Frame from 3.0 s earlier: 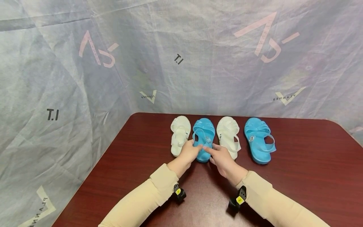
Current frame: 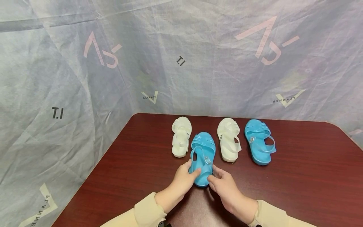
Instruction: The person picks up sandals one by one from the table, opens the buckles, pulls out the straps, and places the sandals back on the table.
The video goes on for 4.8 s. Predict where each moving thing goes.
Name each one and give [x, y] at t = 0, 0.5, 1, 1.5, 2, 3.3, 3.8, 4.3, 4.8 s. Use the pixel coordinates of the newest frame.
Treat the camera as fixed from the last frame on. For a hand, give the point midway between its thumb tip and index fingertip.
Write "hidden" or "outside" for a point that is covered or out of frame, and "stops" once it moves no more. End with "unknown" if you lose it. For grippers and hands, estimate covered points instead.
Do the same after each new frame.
left hand: [197, 164] [196, 166] [203, 154] [208, 159] [211, 161] stops

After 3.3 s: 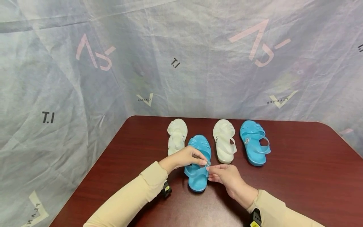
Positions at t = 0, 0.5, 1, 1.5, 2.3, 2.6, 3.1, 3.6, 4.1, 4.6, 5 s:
right hand: [208, 170] [208, 174] [208, 172] [207, 172] [210, 164] [210, 163] [209, 162] [209, 159] [211, 157] [204, 166] [205, 165]

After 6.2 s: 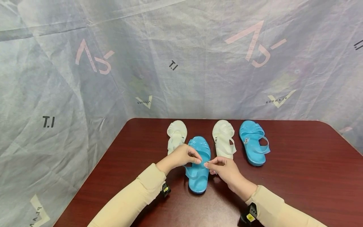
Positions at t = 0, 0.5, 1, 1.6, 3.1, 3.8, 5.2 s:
left hand: [202, 162] [203, 165] [199, 164] [207, 157] [198, 157] [189, 157] [193, 177]

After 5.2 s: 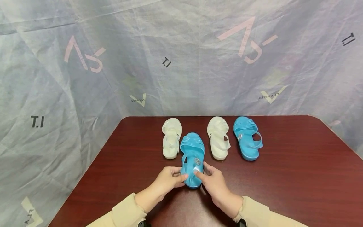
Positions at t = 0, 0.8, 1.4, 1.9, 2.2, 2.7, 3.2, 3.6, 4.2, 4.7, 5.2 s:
blue sandal: [193, 159] [193, 155] [194, 153] [194, 151] [194, 149] [194, 147] [194, 144] [194, 142] [194, 140] stops
left hand: [188, 174] [190, 169] [190, 165] [191, 163] [191, 161] [192, 158] [193, 156] [193, 153] [193, 151] [193, 149] [192, 145]
right hand: [200, 167] [201, 162] [201, 158] [201, 156] [201, 154] [201, 153] [201, 151] unknown

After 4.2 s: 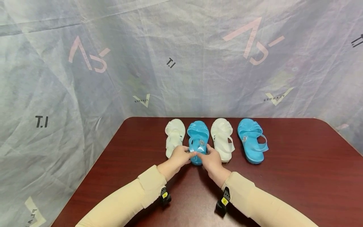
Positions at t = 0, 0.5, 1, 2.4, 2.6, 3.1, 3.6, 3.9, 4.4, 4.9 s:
left hand: [196, 153] [197, 150] [195, 147] [184, 135] [177, 135] [170, 138] [168, 143] [169, 146] [170, 147] [169, 149]
right hand: [204, 149] [204, 147] [204, 145] [194, 136] [190, 136] [183, 139] [180, 143] [179, 144] [178, 147] [179, 150]

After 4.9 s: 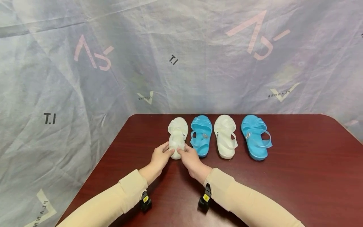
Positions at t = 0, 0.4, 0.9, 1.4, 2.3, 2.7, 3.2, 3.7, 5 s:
white sandal: [178, 137] [177, 140] [177, 143] [177, 144] [176, 148] [175, 149] [175, 151] [175, 154] [174, 157]
right hand: [181, 147] [182, 149] [181, 154] [181, 156] [180, 162] [179, 163] [179, 166] [179, 169] [182, 168]

